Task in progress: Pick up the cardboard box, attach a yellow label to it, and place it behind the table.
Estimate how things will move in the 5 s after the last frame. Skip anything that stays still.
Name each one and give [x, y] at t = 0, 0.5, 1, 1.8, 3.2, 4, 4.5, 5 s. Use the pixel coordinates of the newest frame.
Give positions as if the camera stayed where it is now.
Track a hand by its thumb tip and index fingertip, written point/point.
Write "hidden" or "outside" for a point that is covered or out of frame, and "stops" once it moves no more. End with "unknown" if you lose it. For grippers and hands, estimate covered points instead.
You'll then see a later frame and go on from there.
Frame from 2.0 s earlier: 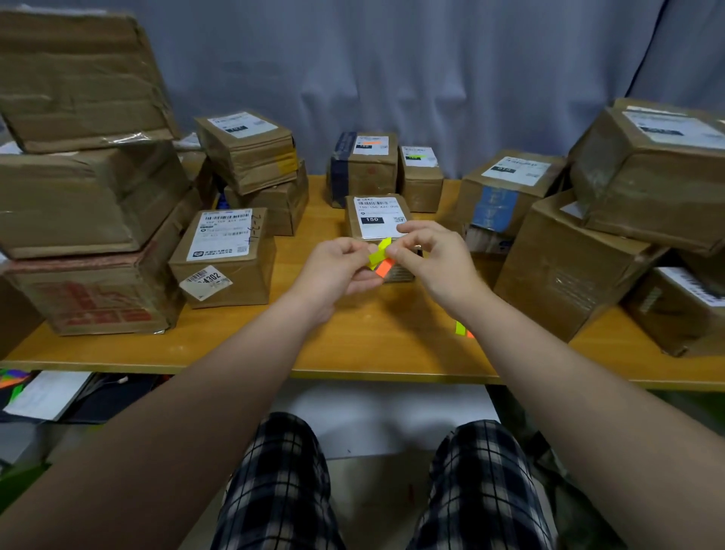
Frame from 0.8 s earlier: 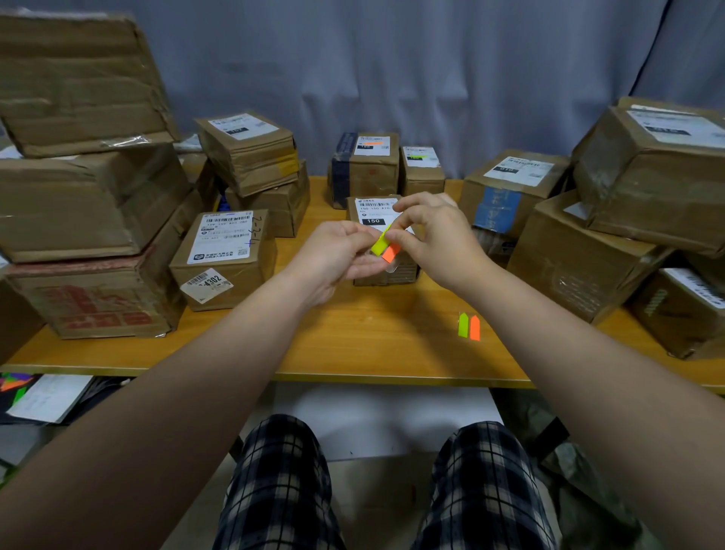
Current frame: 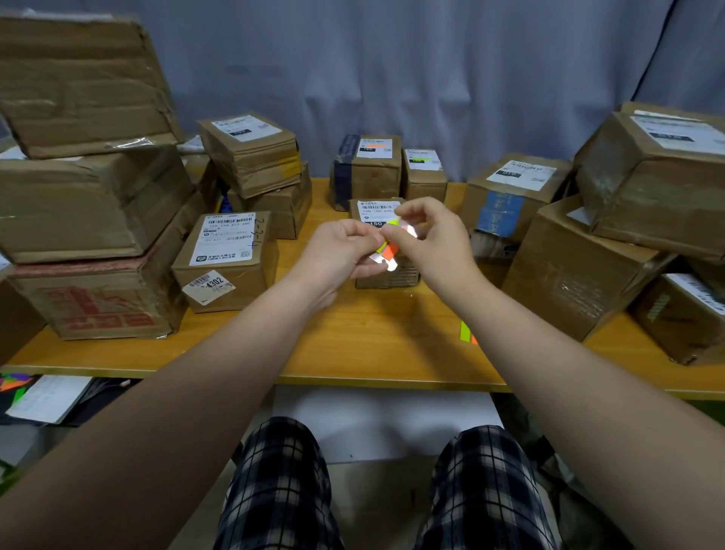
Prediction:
yellow and orange arrow label pad: [386, 253] [388, 240] [398, 235] [395, 242] [365, 317] [358, 320] stops
yellow arrow label: hidden hidden hidden hidden [397, 257] [397, 214] [388, 222] [399, 218]
left hand: [383, 238]/[385, 239] [384, 228]/[390, 220] [392, 230]/[396, 223] [389, 218]/[394, 222] [365, 306]/[364, 308] [385, 219]/[369, 226] [383, 229]/[366, 210] [383, 233]/[366, 210]
right hand: [385, 226]/[393, 215] [390, 226]/[389, 208] [396, 224]/[397, 216] [398, 225]/[394, 223] [405, 251]/[407, 248] [404, 210]/[401, 210] [399, 213]/[395, 219] [379, 216]/[400, 215]

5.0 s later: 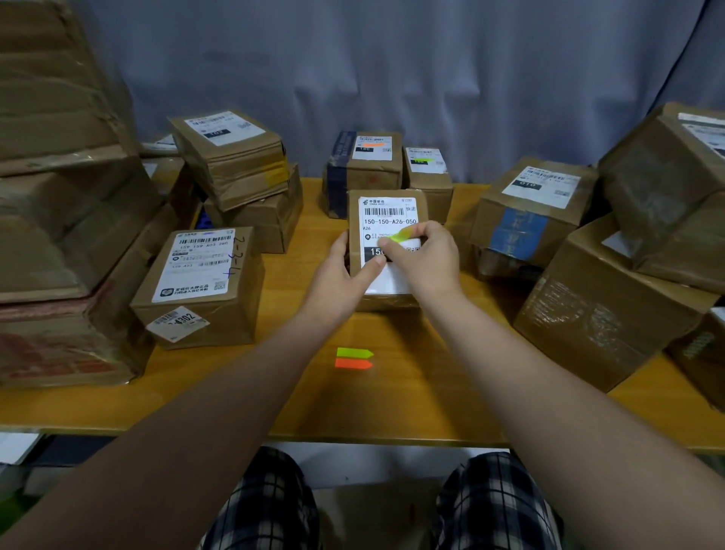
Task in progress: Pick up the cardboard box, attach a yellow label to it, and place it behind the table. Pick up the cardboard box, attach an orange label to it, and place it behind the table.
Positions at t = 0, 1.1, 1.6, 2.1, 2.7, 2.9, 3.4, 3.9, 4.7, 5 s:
small cardboard box marked 150: [389, 249] [429, 126] [425, 139] stops
larger cardboard box marked 150: [54, 88] [54, 88] [54, 88] [54, 88] [54, 88] [64, 102] [114, 23] [359, 67] [394, 269] [392, 272]
yellow and orange arrow label pad: [479, 371] [479, 371] [479, 371] [479, 371] [479, 371] [479, 371] [479, 371] [479, 371] [479, 371] [485, 357]
yellow arrow label: [400, 237] [430, 100] [434, 118] stops
left hand: [382, 257]/[362, 227] [370, 146]/[361, 132] [385, 160]/[376, 153] [381, 101]/[370, 93] outside outside outside [309, 46]/[270, 4] [365, 268]/[339, 242] [367, 268]/[339, 242]
right hand: [377, 236]/[402, 234] [431, 107]/[463, 116] [450, 122]/[454, 123] [429, 75]/[451, 75] outside outside outside/[147, 1] [420, 46]/[444, 63] [444, 286]/[451, 277] [464, 372]/[484, 324]

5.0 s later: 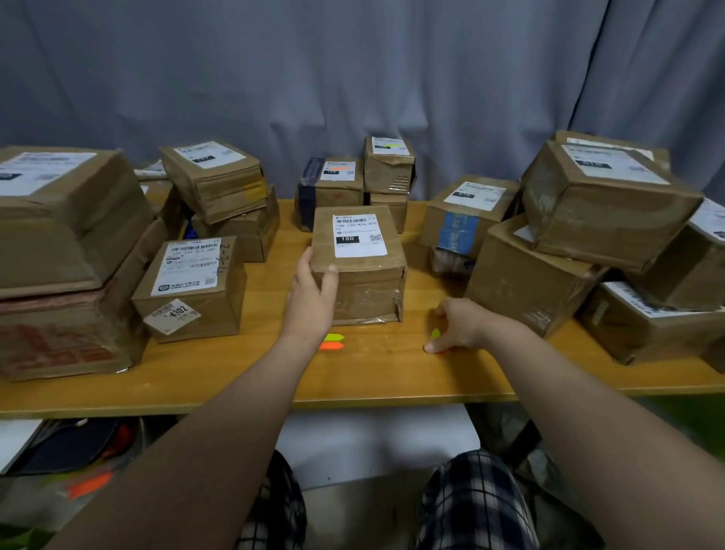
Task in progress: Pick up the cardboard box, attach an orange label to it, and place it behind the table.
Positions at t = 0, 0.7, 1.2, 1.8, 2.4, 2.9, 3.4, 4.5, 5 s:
yellow and orange arrow label pad: [438, 336] [409, 282] [346, 226] [341, 217] [342, 223] [343, 218] [341, 219] [287, 293] [289, 317]
orange arrow label: hidden hidden hidden hidden hidden hidden hidden [333, 248] [373, 232]
left hand: [334, 260]/[311, 244] [337, 244]/[320, 223] [348, 212]/[363, 219] [338, 205]/[353, 210] [342, 212]/[353, 216] [343, 208]/[352, 210] [342, 207]/[344, 210] [292, 285]/[281, 282] [303, 239]/[301, 242]
right hand: [421, 348]/[438, 311] [405, 274]/[400, 266] [356, 220]/[351, 200] [350, 213]/[345, 199] [344, 217]/[348, 216] [352, 205]/[347, 195] [351, 209]/[348, 195] [340, 236]/[340, 237] [381, 222]/[374, 225]

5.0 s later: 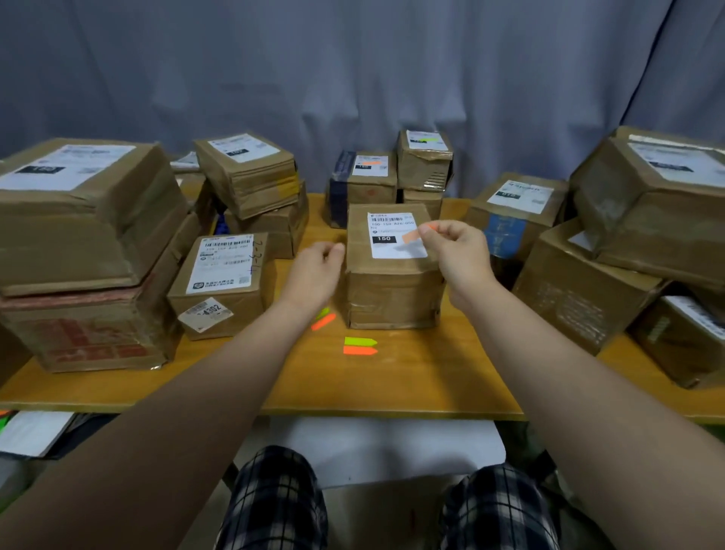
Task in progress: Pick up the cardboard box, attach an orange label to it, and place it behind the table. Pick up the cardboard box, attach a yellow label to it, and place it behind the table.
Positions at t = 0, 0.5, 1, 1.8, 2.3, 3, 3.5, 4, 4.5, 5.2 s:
larger cardboard box marked 150: [393, 265] [399, 237] [398, 232] [391, 166] [365, 140] stops
yellow-taped cardboard box marked 102: [248, 174] [248, 174] [248, 174] [248, 174] [248, 174] [248, 174] [251, 174] [286, 104] [385, 223] [394, 277]
orange arrow label: [413, 235] [408, 219] [400, 227] [399, 167] [365, 114] stops
left hand: [339, 240]/[335, 242] [381, 248]/[358, 224] [382, 257]/[350, 207] [392, 252]/[360, 151] [366, 139]/[336, 105] [298, 141]/[284, 117] [245, 151]/[222, 181] [270, 156]/[243, 140] [349, 284]/[337, 258] [320, 311]/[314, 300]
right hand: [422, 224]/[415, 227] [420, 209]/[419, 208] [412, 212]/[411, 212] [420, 153]/[427, 155] [380, 125]/[382, 115] [347, 131]/[345, 112] [305, 166]/[310, 151] [315, 134]/[335, 141] [402, 263]/[417, 256] [415, 264]/[420, 249]

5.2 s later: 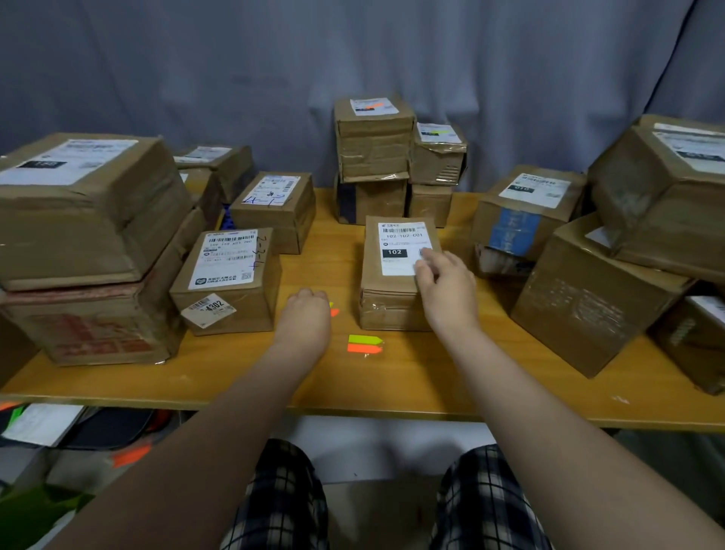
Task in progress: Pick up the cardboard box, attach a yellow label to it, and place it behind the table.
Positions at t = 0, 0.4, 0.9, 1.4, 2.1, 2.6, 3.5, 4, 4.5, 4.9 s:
yellow-taped cardboard box marked 102: [400, 273] [398, 273] [398, 273] [398, 273] [398, 273] [398, 273] [398, 273] [405, 245] stops
yellow and orange arrow label pad: [332, 310] [343, 261] [375, 258] [382, 246] [378, 243] [360, 255] [334, 327] stops
yellow arrow label: hidden hidden hidden hidden [377, 225] [357, 244] [410, 241] [415, 231] [404, 235] [407, 233]
left hand: [324, 307]/[318, 296] [348, 260]/[341, 263] [367, 251]/[373, 258] [374, 240]/[386, 235] [370, 233]/[380, 233] [356, 240]/[360, 242] [364, 247]/[356, 257] [390, 285]/[378, 222] [387, 289]/[388, 226] [388, 287]/[391, 227]
right hand: [422, 260]/[428, 244] [417, 257]/[420, 238] [385, 239]/[377, 248] [385, 239]/[380, 219] [379, 236]/[378, 230] [360, 256]/[362, 255] [422, 235]/[420, 241] [427, 229]/[422, 240] [406, 223]/[411, 236] [408, 224]/[436, 231]

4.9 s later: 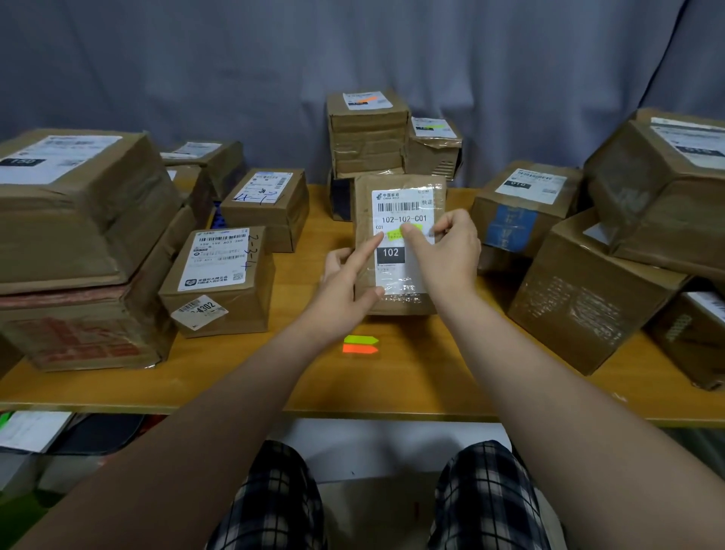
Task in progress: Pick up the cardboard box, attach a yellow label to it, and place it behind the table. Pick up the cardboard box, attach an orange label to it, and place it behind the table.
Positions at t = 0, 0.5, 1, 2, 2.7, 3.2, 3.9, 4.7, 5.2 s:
yellow-taped cardboard box marked 102: [400, 245] [382, 233] [253, 107] [246, 142] [294, 180] [295, 187] stops
cardboard box with blue handwritten 4-1: [265, 208] [265, 208] [265, 208] [318, 220] [354, 230] [373, 250] [410, 289] [403, 284] [394, 283]
yellow and orange arrow label pad: [329, 327] [329, 327] [329, 327] [329, 327] [329, 327] [329, 327] [329, 328] [329, 329] [321, 236]
yellow arrow label: [402, 231] [380, 211] [251, 75] [231, 114] [292, 162] stops
left hand: [383, 286]/[386, 225] [361, 259]/[340, 222] [236, 122]/[220, 113] [234, 139]/[229, 166] [275, 170]/[270, 189] [337, 197]/[333, 194] [353, 342]/[350, 338] [335, 346]/[307, 323] [329, 232]/[340, 251]
right hand: [403, 222]/[432, 229] [391, 258]/[421, 217] [278, 116]/[294, 127] [341, 188]/[352, 194] [389, 206]/[382, 221] [409, 229]/[412, 236] [442, 270]/[453, 287] [437, 264]/[450, 278] [417, 242]/[436, 228]

